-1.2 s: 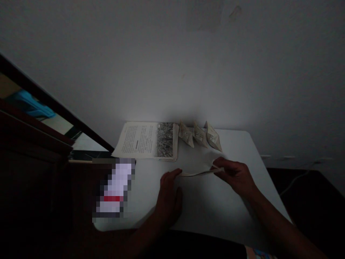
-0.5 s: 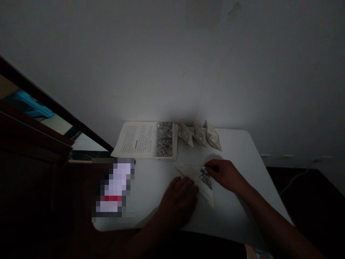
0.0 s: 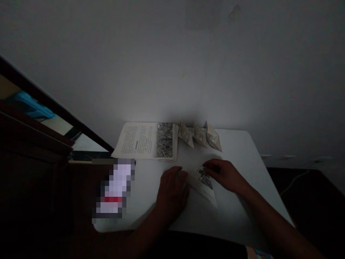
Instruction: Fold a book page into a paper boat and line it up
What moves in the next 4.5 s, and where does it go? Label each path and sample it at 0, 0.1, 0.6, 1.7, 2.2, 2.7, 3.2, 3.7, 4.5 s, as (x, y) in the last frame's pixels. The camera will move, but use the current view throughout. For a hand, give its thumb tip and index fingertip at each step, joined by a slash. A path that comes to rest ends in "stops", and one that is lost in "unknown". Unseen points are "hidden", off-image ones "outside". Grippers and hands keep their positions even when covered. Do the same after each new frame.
left hand: (186, 185)/(187, 175) (183, 179)/(184, 170) (183, 175)/(182, 175) (195, 187)/(188, 176) (191, 178)/(187, 175) (191, 175)/(188, 173) (196, 170)/(194, 167) (196, 168)/(195, 165) (198, 166)/(198, 165)
right hand: (205, 170)/(203, 168) (205, 170)/(203, 168) (206, 167)/(203, 166) (209, 189)/(207, 172) (211, 181)/(210, 183) (206, 177)/(206, 174) (204, 173)/(204, 174) (201, 170)/(200, 166) (202, 168)/(200, 167)

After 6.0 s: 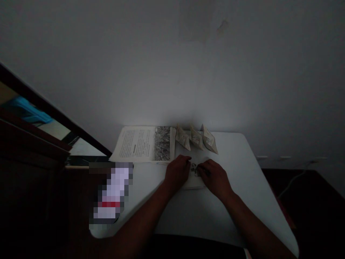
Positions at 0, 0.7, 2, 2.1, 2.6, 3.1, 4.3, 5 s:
folded printed book page: (194, 177) (193, 177) (194, 180) (194, 181) (192, 179) (196, 169) (200, 159) (196, 160)
left hand: (189, 164)/(191, 159) (187, 164)/(189, 159) (193, 169)/(193, 168) (192, 169)/(192, 168) (187, 164)/(188, 162) (187, 165)/(186, 157) (183, 167)/(183, 159) (181, 166)/(178, 155)
right hand: (200, 168)/(198, 168) (200, 168)/(198, 168) (199, 170)/(197, 171) (200, 169)/(198, 170) (203, 172)/(203, 168) (206, 168)/(208, 164) (214, 163)/(215, 159) (204, 171)/(206, 163)

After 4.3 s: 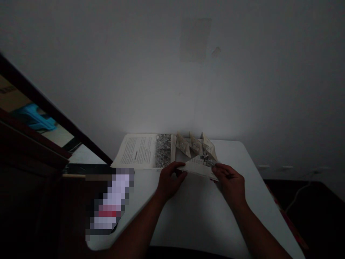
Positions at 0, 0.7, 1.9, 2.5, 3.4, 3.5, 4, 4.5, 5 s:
folded printed book page: (200, 165) (197, 166) (192, 171) (201, 184) (208, 195) (207, 195) (192, 175) (189, 176) (190, 177)
left hand: (184, 174)/(184, 166) (182, 172)/(178, 161) (187, 180)/(189, 165) (196, 197)/(197, 172) (193, 174)/(196, 176) (193, 174)/(196, 176) (179, 163)/(186, 167) unknown
right hand: (214, 170)/(215, 166) (205, 177)/(206, 170) (202, 183)/(202, 167) (208, 182)/(201, 172) (208, 181)/(201, 177) (208, 180)/(202, 177) (209, 176)/(210, 172) (206, 178)/(209, 176) (206, 178)/(210, 176)

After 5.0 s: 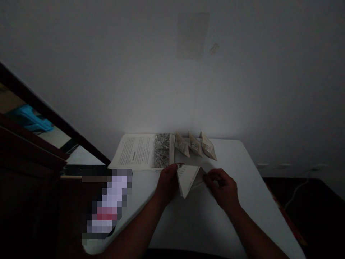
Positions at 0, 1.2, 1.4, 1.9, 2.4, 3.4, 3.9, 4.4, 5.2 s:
folded printed book page: (189, 178) (189, 173) (186, 170) (195, 170) (197, 168) (196, 177) (196, 178) (194, 177) (197, 180)
left hand: (178, 165)/(183, 167) (177, 164)/(179, 170) (174, 162)/(177, 166) (181, 166)/(181, 166) (185, 174)/(182, 167) (189, 178)/(183, 179) (188, 178)/(180, 182) (195, 182)/(185, 162) (193, 172)/(191, 166)
right hand: (205, 178)/(209, 176) (204, 179)/(204, 178) (203, 182)/(202, 176) (193, 190)/(194, 193) (205, 179)/(203, 185) (210, 177)/(207, 180) (208, 178)/(209, 182) (204, 180)/(205, 183) (206, 179)/(208, 177)

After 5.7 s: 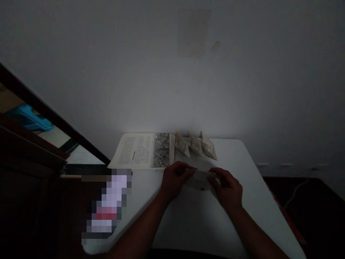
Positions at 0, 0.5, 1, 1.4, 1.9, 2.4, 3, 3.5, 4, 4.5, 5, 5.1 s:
folded printed book page: (198, 180) (197, 185) (197, 195) (199, 203) (200, 208) (201, 210) (192, 176) (196, 176) (205, 180) (206, 184) (203, 171) (207, 173)
left hand: (193, 172)/(191, 169) (193, 169)/(193, 165) (199, 181)/(199, 185) (203, 190)/(199, 195) (203, 193)/(202, 196) (202, 194)/(196, 199) (186, 166)/(188, 170) (187, 170)/(185, 179) (195, 185)/(189, 196) (198, 194)/(194, 202) (197, 180)/(195, 190) (199, 185)/(200, 192)
right hand: (209, 177)/(210, 172) (207, 173)/(206, 172) (204, 178)/(201, 176) (201, 183)/(201, 185) (199, 186)/(200, 187) (198, 187)/(203, 187) (202, 185)/(199, 182) (206, 175)/(207, 185) (215, 171)/(210, 178) (214, 170)/(213, 179) (204, 181)/(202, 179) (202, 182)/(202, 181)

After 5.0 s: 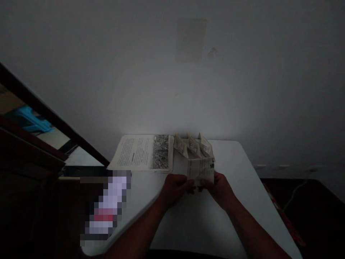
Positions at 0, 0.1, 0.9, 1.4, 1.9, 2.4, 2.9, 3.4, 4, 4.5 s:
folded printed book page: (201, 172) (204, 174) (203, 181) (203, 183) (204, 183) (204, 183) (203, 183) (203, 184) (202, 207) (201, 219)
left hand: (195, 181)/(193, 191) (197, 186)/(198, 193) (198, 189)/(192, 198) (197, 190)/(191, 199) (198, 191)/(189, 201) (197, 192)/(190, 201) (197, 191)/(190, 201) (197, 191)/(189, 201) (193, 205)/(193, 204) (192, 214)/(196, 210)
right hand: (202, 182)/(200, 180) (200, 183)/(200, 182) (204, 178)/(204, 178) (212, 171)/(212, 170) (212, 171)/(212, 171) (213, 171)/(213, 171) (213, 170)/(213, 170) (213, 171)/(213, 171) (207, 184)/(201, 186) (203, 205)/(202, 207)

